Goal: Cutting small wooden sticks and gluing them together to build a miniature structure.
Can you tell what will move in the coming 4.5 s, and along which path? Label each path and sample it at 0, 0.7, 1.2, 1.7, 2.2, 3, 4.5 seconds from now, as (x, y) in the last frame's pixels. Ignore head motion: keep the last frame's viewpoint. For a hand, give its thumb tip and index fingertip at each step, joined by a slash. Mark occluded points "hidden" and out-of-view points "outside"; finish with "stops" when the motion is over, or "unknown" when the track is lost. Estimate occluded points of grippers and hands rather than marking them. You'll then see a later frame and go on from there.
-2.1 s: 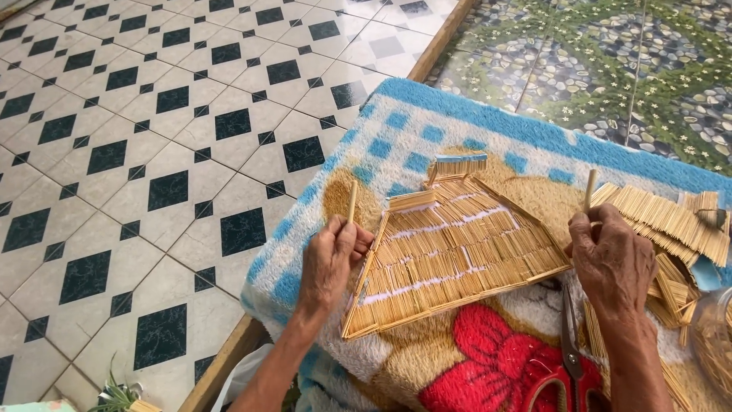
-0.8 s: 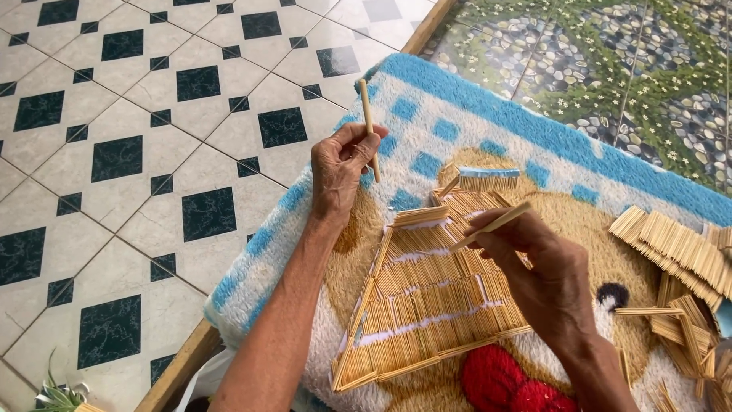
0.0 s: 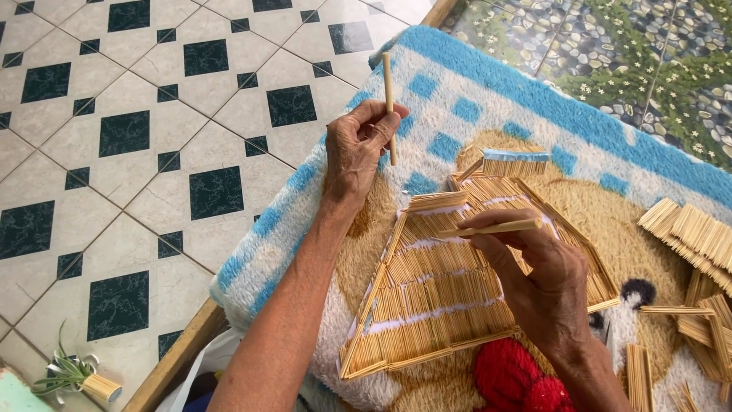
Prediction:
round wooden stick: (390, 109) (391, 111) (392, 110) (393, 111) (390, 110) (426, 206) (434, 214)
wooden stick with tapered tip: (492, 229) (493, 229) (507, 219) (501, 217) (495, 216) (498, 222) (502, 222)
left hand: (400, 115)/(406, 115) (401, 115)/(407, 115) (401, 116)/(406, 115) (401, 116)/(408, 117) (400, 118)/(404, 114) (438, 222)/(429, 207) (448, 224)/(434, 219)
right hand: (476, 239)/(468, 227) (480, 236)/(476, 228) (494, 229)/(494, 217) (491, 227)/(489, 218) (478, 225)/(482, 225) (486, 232)/(486, 223) (487, 232)/(489, 221)

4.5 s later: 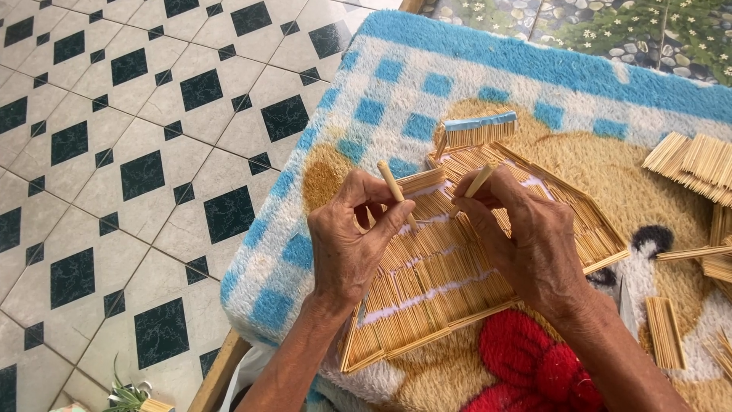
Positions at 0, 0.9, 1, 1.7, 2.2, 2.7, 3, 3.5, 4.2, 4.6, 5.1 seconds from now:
round wooden stick: (397, 195) (410, 195) (413, 196) (415, 194) (407, 195) (404, 194) (404, 196) (400, 197) (394, 195) (399, 193) (406, 194)
left hand: (414, 202)/(397, 200) (422, 203)/(407, 206) (424, 205)/(410, 204) (427, 210)/(413, 200) (420, 205)/(409, 202) (416, 206)/(403, 204) (415, 206)/(402, 206) (414, 206)/(396, 210) (411, 207)/(394, 210) (413, 208)/(399, 208) (419, 211)/(405, 209)

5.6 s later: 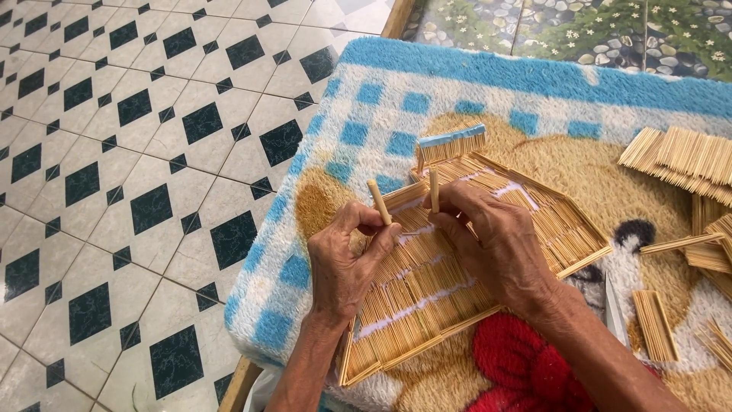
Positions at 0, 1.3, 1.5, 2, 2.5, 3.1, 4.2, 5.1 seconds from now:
round wooden stick: (383, 211) (377, 213) (371, 218) (375, 219) (372, 217) (379, 216) (312, 200) (303, 201)
left hand: (396, 226)/(384, 227) (392, 228)/(380, 228) (390, 229)/(376, 234) (387, 228)/(378, 232) (391, 229)/(377, 234) (395, 229)/(378, 234) (322, 209)/(308, 204) (310, 208)/(314, 200)

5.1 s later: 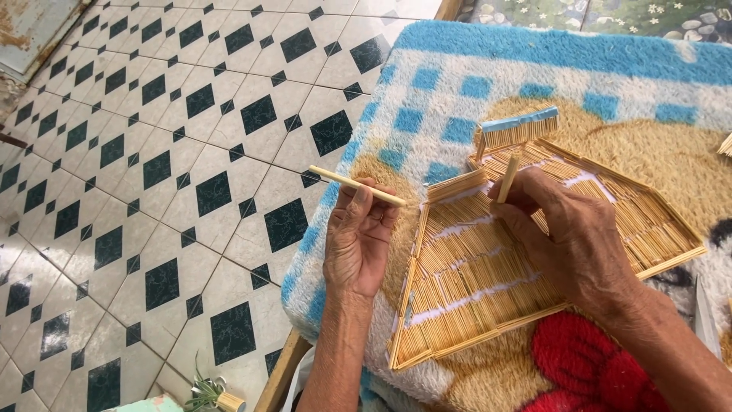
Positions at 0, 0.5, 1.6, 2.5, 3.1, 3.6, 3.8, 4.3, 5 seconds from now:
round wooden stick: (358, 185) (358, 187) (412, 202) (386, 188) (360, 187) (355, 190) (355, 189) (363, 187) (365, 186)
wooden stick with tapered tip: (507, 184) (504, 189) (508, 191) (510, 190) (505, 191) (503, 190) (504, 188) (530, 179) (544, 167)
left hand: (365, 193)/(369, 185) (363, 195)/(367, 179) (417, 206)/(422, 195) (407, 201)/(407, 186) (375, 196)/(378, 186) (369, 194)/(374, 189) (371, 194)/(377, 190) (379, 192)/(379, 188) (382, 191)/(384, 187)
right hand: (498, 210)/(499, 193) (497, 211)/(498, 200) (497, 215)/(498, 201) (500, 215)/(497, 197) (499, 214)/(496, 199) (499, 212)/(498, 205) (499, 212)/(500, 203) (527, 187)/(526, 184) (551, 173)/(534, 160)

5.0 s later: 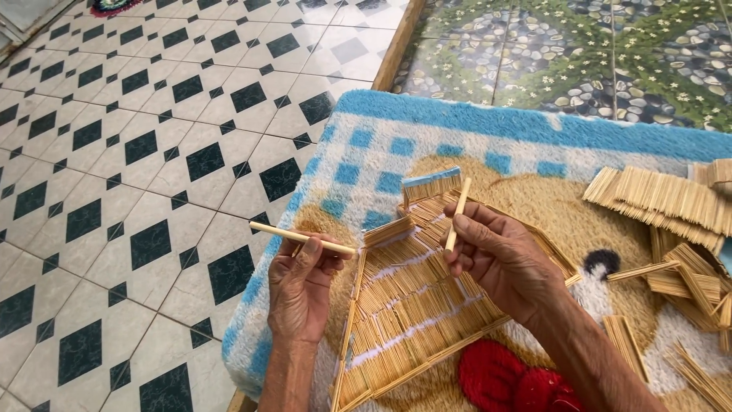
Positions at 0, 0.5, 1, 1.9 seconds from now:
round wooden stick: (303, 238) (316, 235) (328, 232) (354, 365)
wooden stick with tapered tip: (457, 215) outside (724, 288) outside
left hand: (318, 243)/(321, 238) (331, 245)/(334, 234) (341, 245)/(311, 221) (369, 358)/(360, 334)
right hand: (456, 223)/(445, 212) outside outside outside

